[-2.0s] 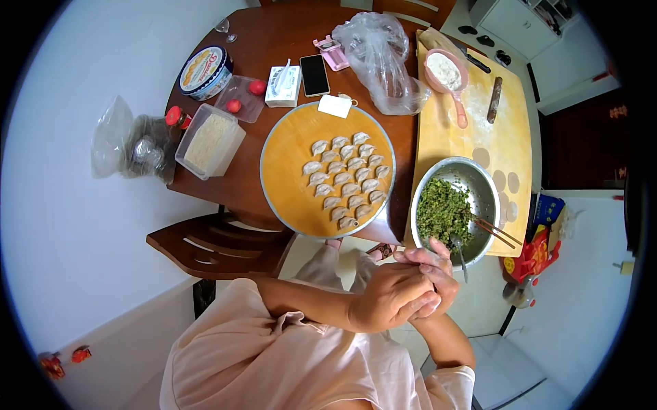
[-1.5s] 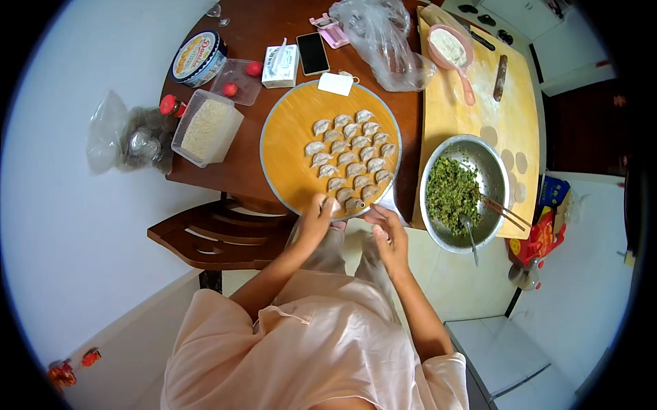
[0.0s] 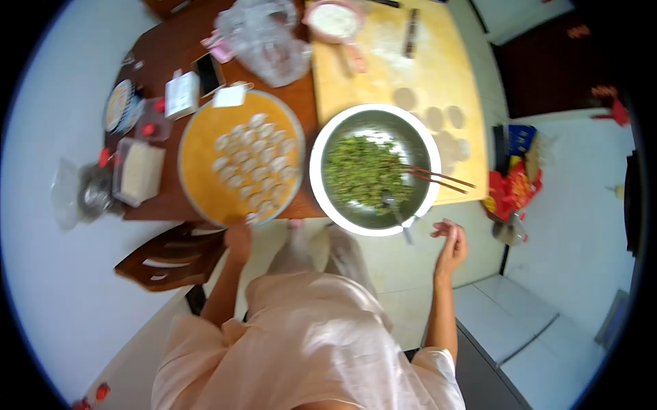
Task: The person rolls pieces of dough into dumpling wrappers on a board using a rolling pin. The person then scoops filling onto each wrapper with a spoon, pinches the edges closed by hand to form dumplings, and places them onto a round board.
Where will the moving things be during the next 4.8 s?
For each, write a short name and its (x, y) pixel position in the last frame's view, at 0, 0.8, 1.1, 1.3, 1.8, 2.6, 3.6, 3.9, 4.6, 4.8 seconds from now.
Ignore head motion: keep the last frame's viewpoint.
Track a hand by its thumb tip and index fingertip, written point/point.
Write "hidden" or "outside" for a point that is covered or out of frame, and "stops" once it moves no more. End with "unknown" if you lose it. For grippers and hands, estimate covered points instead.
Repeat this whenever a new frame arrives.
metal spoon: (397, 213) (397, 213) (397, 213) (397, 213) (398, 206) (368, 222) (396, 204) (393, 197) (368, 214) (351, 216)
dumpling wrapper: (462, 150) (466, 150) (489, 159) (457, 175) (335, 190) (307, 186) (384, 178) (381, 178) (302, 188) (299, 195)
left hand: (248, 225)/(245, 223) (365, 172)/(364, 164) (475, 176)/(479, 140) (455, 181)/(449, 170) (335, 182)/(343, 178) (310, 183)/(315, 173) (369, 157)/(390, 164) (365, 157)/(386, 163) (286, 172)/(299, 169) (282, 179)/(295, 177)
right hand: (453, 227)/(444, 221) (467, 154)/(471, 150) (492, 169)/(497, 167) (478, 182)/(489, 170) (409, 225)/(406, 213) (386, 238)/(380, 233) (404, 246)/(407, 229) (408, 237)/(409, 221) (373, 238)/(372, 221) (364, 241)/(361, 226)

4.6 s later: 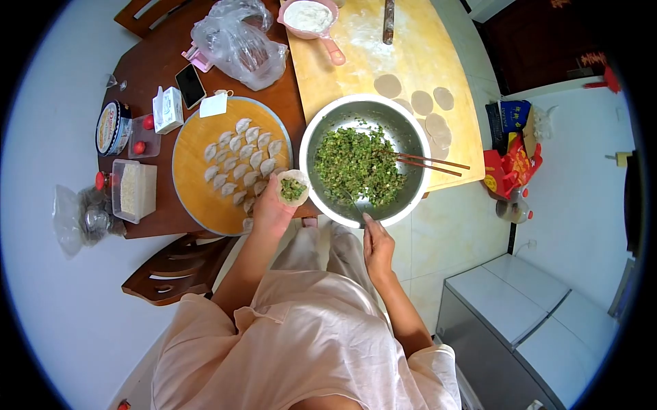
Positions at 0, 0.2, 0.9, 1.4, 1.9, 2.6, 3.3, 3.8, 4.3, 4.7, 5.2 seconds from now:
metal spoon: (361, 208) (344, 211) (363, 198) (368, 193) (391, 182) (404, 196) stops
dumpling wrapper: (292, 189) (289, 196) (332, 184) (353, 168) (369, 157) (375, 187) (352, 205) (363, 225) (371, 231) (390, 223) (406, 252)
left hand: (272, 174)/(286, 170) (269, 182)/(283, 178) (316, 165)/(335, 164) (337, 148)/(357, 151) (350, 138)/(373, 139) (359, 166)/(378, 168) (334, 182)/(358, 182) (354, 225)/(371, 211) (377, 239)/(384, 200) (381, 238)/(393, 207) (388, 261)/(411, 233)
right hand: (369, 231)/(365, 215) (359, 236)/(354, 221) (386, 227)/(379, 214) (386, 234)/(383, 219) (419, 210)/(410, 200) (393, 216)/(394, 207) (357, 233)/(360, 231) (366, 226)/(380, 224) (382, 233)/(392, 227) (408, 253)/(422, 213) (410, 289)/(433, 215)

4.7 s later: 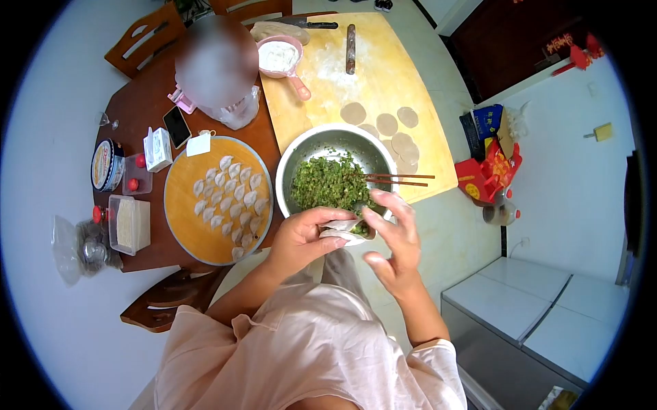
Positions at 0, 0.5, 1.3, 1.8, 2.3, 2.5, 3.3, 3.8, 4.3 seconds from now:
dumpling wrapper: (347, 230) (368, 252) (361, 250) (368, 267) (376, 260) (379, 257) (312, 249) (278, 243) (296, 255)
left hand: (340, 243)/(348, 215) (349, 262)/(366, 236) (355, 267)/(370, 244) (384, 300)/(394, 251) (382, 274)/(391, 256) (390, 262)/(397, 246) (321, 244)/(325, 243) (301, 230)/(314, 237) (311, 252)/(324, 198)
right hand: (358, 249)/(365, 214) (364, 280)/(371, 212) (363, 261)/(354, 223) (397, 264)/(366, 225) (387, 265)/(373, 222) (401, 246)/(381, 205) (321, 240)/(308, 221) (300, 235)/(292, 209) (323, 243)/(319, 214)

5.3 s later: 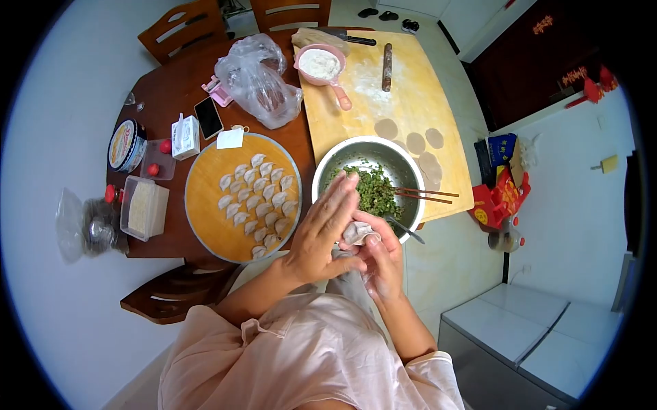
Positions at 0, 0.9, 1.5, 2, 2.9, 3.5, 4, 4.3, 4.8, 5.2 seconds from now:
metal spoon: (403, 228) (403, 228) (403, 228) (403, 228) (403, 228) (403, 228) (394, 220) (395, 233) (390, 238) (378, 241)
dumpling wrapper: (358, 233) (241, 246) (248, 244) stops
dumpling wrapper: (427, 162) (427, 162) (427, 162) (427, 162) (430, 160) (432, 159) (333, 213) (342, 260) (351, 262) (351, 261)
left hand: (367, 252)/(360, 192) (244, 247)/(243, 244) (248, 248)/(245, 242) (249, 244)/(247, 238) (414, 173)/(415, 163) (426, 162)/(426, 160) (332, 213)/(343, 204) (345, 258)/(353, 254) (353, 261)/(360, 257) (353, 261)/(361, 257)
right hand: (369, 236)/(355, 214) (346, 235)/(338, 227) (362, 236)/(352, 230) (454, 228)/(446, 226) (436, 162)/(438, 156) (454, 165)/(458, 153) (411, 234)/(404, 222) (413, 246)/(407, 237) (407, 250)/(403, 244) (399, 247)/(394, 244)

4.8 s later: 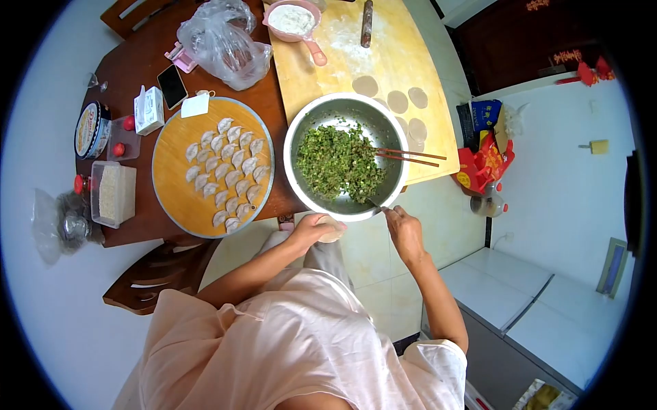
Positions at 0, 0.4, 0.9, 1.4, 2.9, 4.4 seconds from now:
metal spoon: (372, 203) (359, 206) (363, 198) (348, 200) (362, 201) (345, 171)
dumpling wrapper: (331, 231) (331, 230) (331, 229) (328, 233) (301, 175) (323, 166)
left hand: (333, 229)/(340, 225) (332, 230)/(341, 225) (331, 228)/(340, 225) (327, 226)/(336, 220) (283, 158)/(298, 160) (300, 146)/(321, 149)
right hand: (392, 217)/(387, 210) (383, 213)/(377, 210) (371, 210)/(367, 204) (373, 210)/(363, 207) (379, 218)/(373, 208) (368, 203)/(365, 188)

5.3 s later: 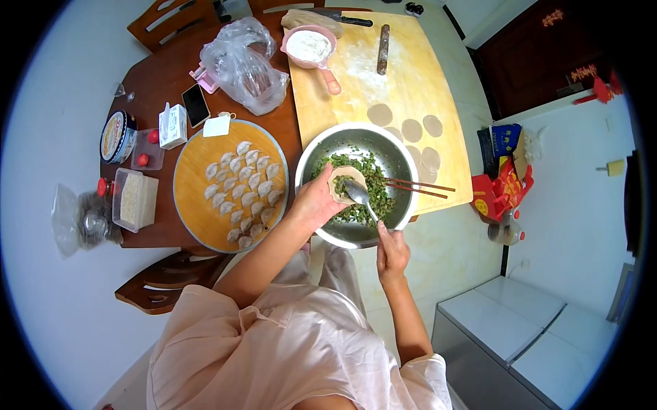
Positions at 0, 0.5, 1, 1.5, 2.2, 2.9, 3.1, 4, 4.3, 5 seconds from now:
metal spoon: (363, 200) (376, 206) stops
dumpling wrapper: (347, 184) (331, 177) (359, 219) (358, 243) (378, 274) (383, 301) (395, 309) (388, 298) (342, 283) (253, 247)
left hand: (328, 162)/(350, 167) (317, 158)/(333, 161) (349, 205)/(365, 202) (361, 255)/(374, 227) (362, 280)/(381, 257) (375, 332)/(406, 276) (399, 343)/(415, 288) (382, 294)/(390, 283) (343, 286)/(341, 282) (245, 240)/(260, 240)
right hand: (380, 236)/(380, 221) (391, 235)/(389, 219) (369, 238)/(374, 232) (365, 245)/(375, 239) (359, 295)/(374, 229) (404, 303)/(389, 270) (421, 309)/(407, 267) (390, 290)/(382, 245) (341, 283)/(326, 257) (243, 260)/(250, 209)

